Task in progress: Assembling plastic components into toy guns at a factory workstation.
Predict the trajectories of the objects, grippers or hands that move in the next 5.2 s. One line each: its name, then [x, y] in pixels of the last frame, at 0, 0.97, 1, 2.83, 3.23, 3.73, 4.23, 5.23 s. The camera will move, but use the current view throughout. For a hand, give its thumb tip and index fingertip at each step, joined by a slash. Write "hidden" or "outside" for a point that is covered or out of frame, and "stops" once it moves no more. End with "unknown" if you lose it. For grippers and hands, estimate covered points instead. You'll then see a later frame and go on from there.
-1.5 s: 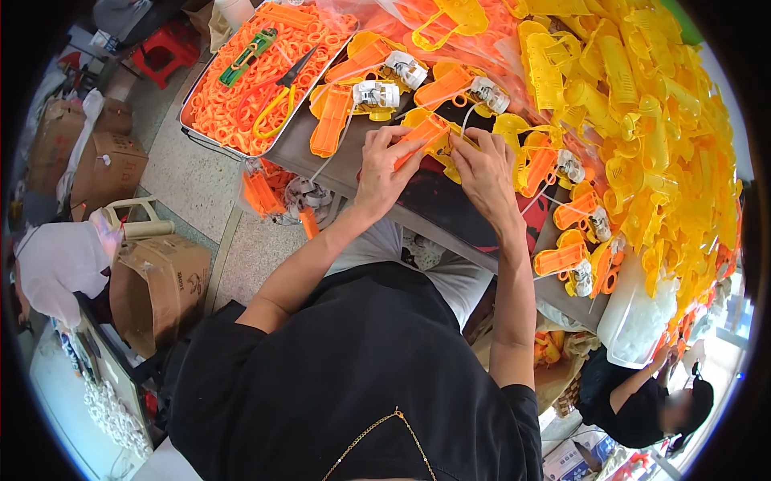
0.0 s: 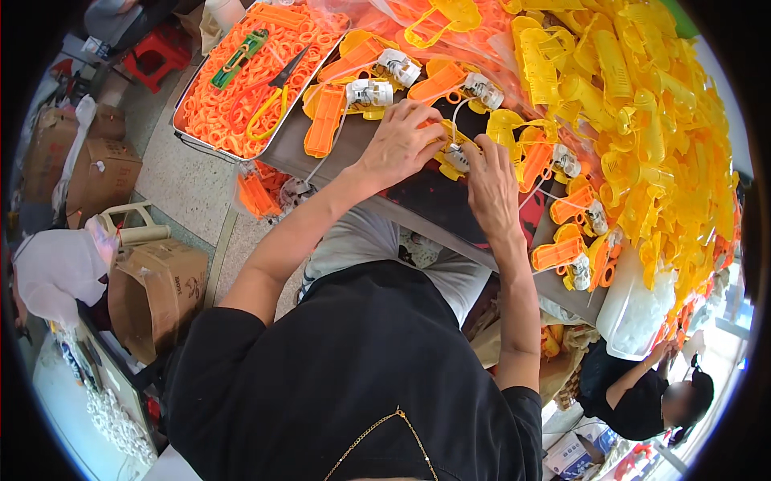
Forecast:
orange rectangular battery box: [425, 125] [419, 129] [420, 129] [389, 167] stops
white motor mechanism with tube: [459, 156] [466, 138] [469, 141] [459, 140] [457, 138] [424, 122] [427, 124] [432, 123]
left hand: [437, 148]/[441, 137] [436, 152]/[434, 144] [436, 153]/[434, 144] [453, 125]/[439, 129] [424, 120]/[446, 92] [427, 139]/[442, 112] [427, 137]/[438, 110] [433, 135]/[441, 107]
right hand: [474, 176]/[466, 147] [492, 139]/[464, 149] [494, 139]/[465, 149] [459, 141]/[470, 154] [458, 134]/[472, 148] [450, 155]/[460, 152] [436, 149]/[441, 148] [435, 146]/[442, 142]

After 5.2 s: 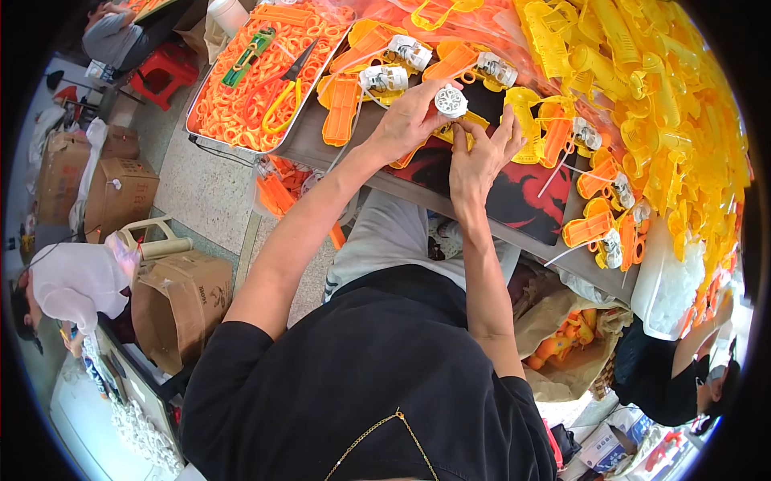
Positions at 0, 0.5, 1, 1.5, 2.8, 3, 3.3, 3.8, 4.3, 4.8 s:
white motor mechanism with tube: [449, 103] [453, 104] [463, 128] [448, 103] [459, 90] [460, 101] [463, 105] [469, 130] [465, 108] [474, 114]
yellow toy gun shell half: [452, 130] [455, 132] [456, 139] [458, 129] [463, 130] [459, 136] [459, 137] [457, 149] [462, 132] [471, 133]
left hand: [452, 115]/[456, 86] [454, 116]/[459, 86] [451, 126]/[474, 109] [451, 120]/[458, 84] [453, 108]/[461, 70] [456, 117]/[464, 82] [456, 120]/[469, 87] [454, 131]/[477, 110] [455, 122]/[473, 92] [462, 123]/[485, 100]
right hand: [454, 128]/[461, 124] [460, 132]/[465, 125] [451, 130]/[462, 118] [457, 152]/[483, 109] [463, 159]/[481, 122] [460, 161]/[467, 131] [459, 161]/[457, 133] [460, 164]/[452, 136] [458, 153]/[492, 110] [469, 147]/[508, 99]

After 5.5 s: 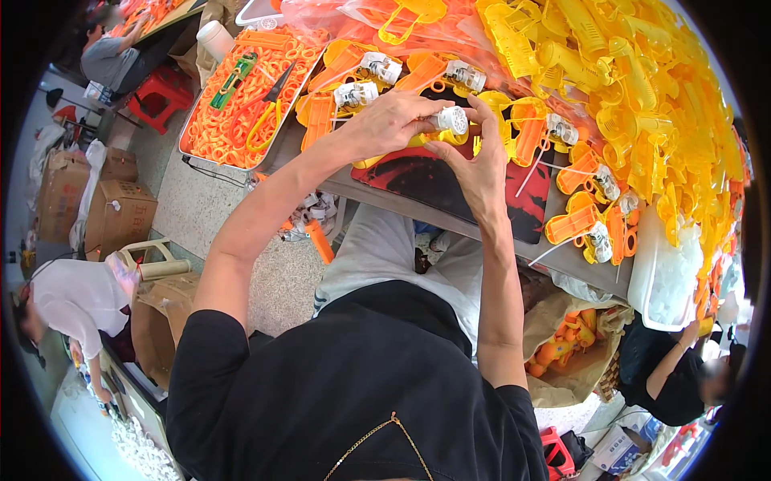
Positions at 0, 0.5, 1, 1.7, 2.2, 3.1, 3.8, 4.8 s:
orange rectangular battery box: [381, 157] [376, 158] [385, 156] [388, 152] [385, 153] [382, 158] [383, 163] [393, 130]
white motor mechanism with tube: [449, 120] [438, 125] [418, 117] [438, 117] [442, 123] [442, 120] [434, 146] [458, 135]
yellow toy gun shell half: [435, 137] [431, 144] [431, 145] [438, 143] [436, 144] [425, 140] [418, 148] [417, 104]
left hand: [431, 130]/[454, 104] [424, 132]/[442, 108] [413, 127]/[426, 94] [423, 128]/[432, 95] [426, 130]/[449, 107] [425, 129]/[441, 104] [399, 121]/[410, 95] [380, 106]/[395, 92]
right hand: [430, 143]/[470, 98] [426, 162]/[462, 111] [440, 174]/[463, 124] [433, 166]/[474, 118] [433, 160]/[473, 118] [429, 147]/[470, 104] [435, 178]/[448, 135] [449, 149]/[470, 130]

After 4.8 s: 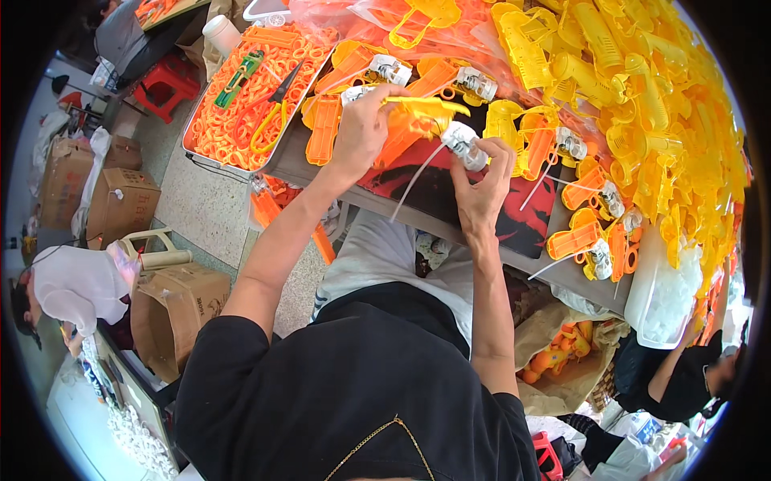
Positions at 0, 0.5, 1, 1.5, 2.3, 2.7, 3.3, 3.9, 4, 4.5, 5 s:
orange rectangular battery box: [399, 138] [430, 128] stops
white motor mechanism with tube: [465, 144] [476, 129] [481, 131] [481, 131] [481, 131] [481, 131] [481, 131] [481, 131] [481, 131] [481, 131] [455, 54]
yellow toy gun shell half: [424, 111] [403, 85] [472, 159] [574, 354] hidden hidden hidden hidden hidden hidden hidden
left hand: [386, 112]/[403, 98] [370, 80]/[374, 72] [463, 153]/[468, 132] [429, 187]/[440, 154] [419, 193]/[432, 161] [423, 194]/[433, 160] [435, 200]/[443, 165] [454, 211]/[451, 175] [456, 207]/[452, 170] [455, 170]/[462, 150] [466, 83]/[460, 41]
right hand: [455, 159]/[477, 141] [480, 132]/[495, 114] [507, 168]/[498, 160] [570, 372]/[576, 366] [578, 291]/[586, 290] [571, 293]/[584, 290] [626, 274]/[620, 259] [523, 1]/outside outside outside [437, 262]/[432, 243]

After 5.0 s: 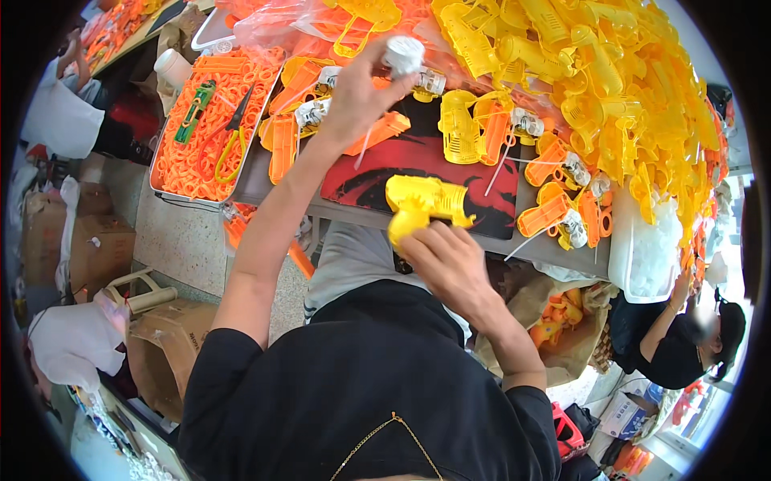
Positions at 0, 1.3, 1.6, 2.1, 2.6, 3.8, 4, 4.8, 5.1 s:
orange rectangular battery box: [378, 132] [480, 164] [488, 149] [503, 155] [478, 196] [497, 178] stops
white motor mechanism with tube: [402, 57] [457, 112] [460, 128] [494, 153] [518, 132] [513, 185] [437, 193] [435, 192] [427, 195]
yellow toy gun shell half: [424, 201] [454, 192] [454, 192] [454, 192] [454, 192] [390, 160] [387, 151] [394, 147] [380, 152]
left hand: [416, 83]/[406, 43] [486, 123]/[466, 91] [448, 90]/[479, 147] [504, 148]/[505, 121] [500, 85]/[520, 95] [381, 151]/[370, 134] [377, 154]/[372, 133] [384, 149]/[382, 132] [374, 154]/[366, 131]
right hand: [413, 260]/[405, 243] [523, 112]/[517, 103] [525, 111]/[517, 101] [515, 116]/[517, 109] [560, 136]/[542, 104] [510, 147]/[500, 146] [411, 169]/[411, 167] [410, 166]/[416, 170] [398, 169]/[424, 175]

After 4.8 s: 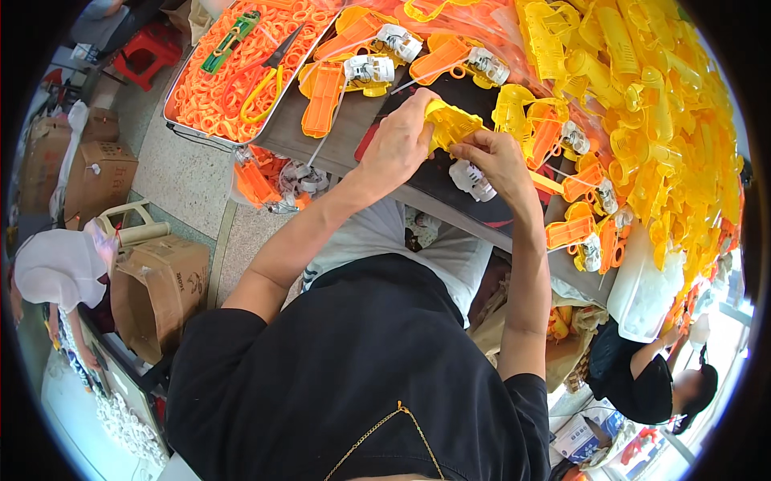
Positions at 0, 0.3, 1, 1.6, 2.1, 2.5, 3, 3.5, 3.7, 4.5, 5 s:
orange rectangular battery box: [545, 183] [545, 183] [534, 179] [529, 118] [447, 105] [439, 100] [424, 114] [427, 108] [397, 140] [415, 131] [415, 128]
white motor mechanism with tube: [472, 179] [463, 181] [470, 166] [467, 141] [463, 134] [456, 129] [466, 136] [476, 143] [474, 152] [470, 160] [477, 149]
yellow toy gun shell half: [448, 124] [431, 125] [454, 124] [464, 135] [434, 131] [430, 130] [428, 152] [450, 138] stops
left hand: [431, 122]/[434, 105] [419, 125]/[416, 99] [444, 136]/[435, 134] [454, 112]/[456, 101] [445, 103]/[429, 94] [421, 101]/[432, 81] [404, 117]/[411, 99] [410, 102]/[415, 86] [382, 135]/[385, 114] [409, 146]/[407, 116] [409, 143]/[404, 115]
right hand: [453, 147]/[456, 151] [440, 147]/[463, 159] [549, 196]/[551, 185] [543, 124]/[546, 108] [448, 139]/[474, 120] [445, 143]/[467, 120] [449, 142]/[456, 113] [484, 136]/[492, 125] [485, 149]/[491, 138] [473, 174]/[489, 151] [492, 154]/[488, 159]

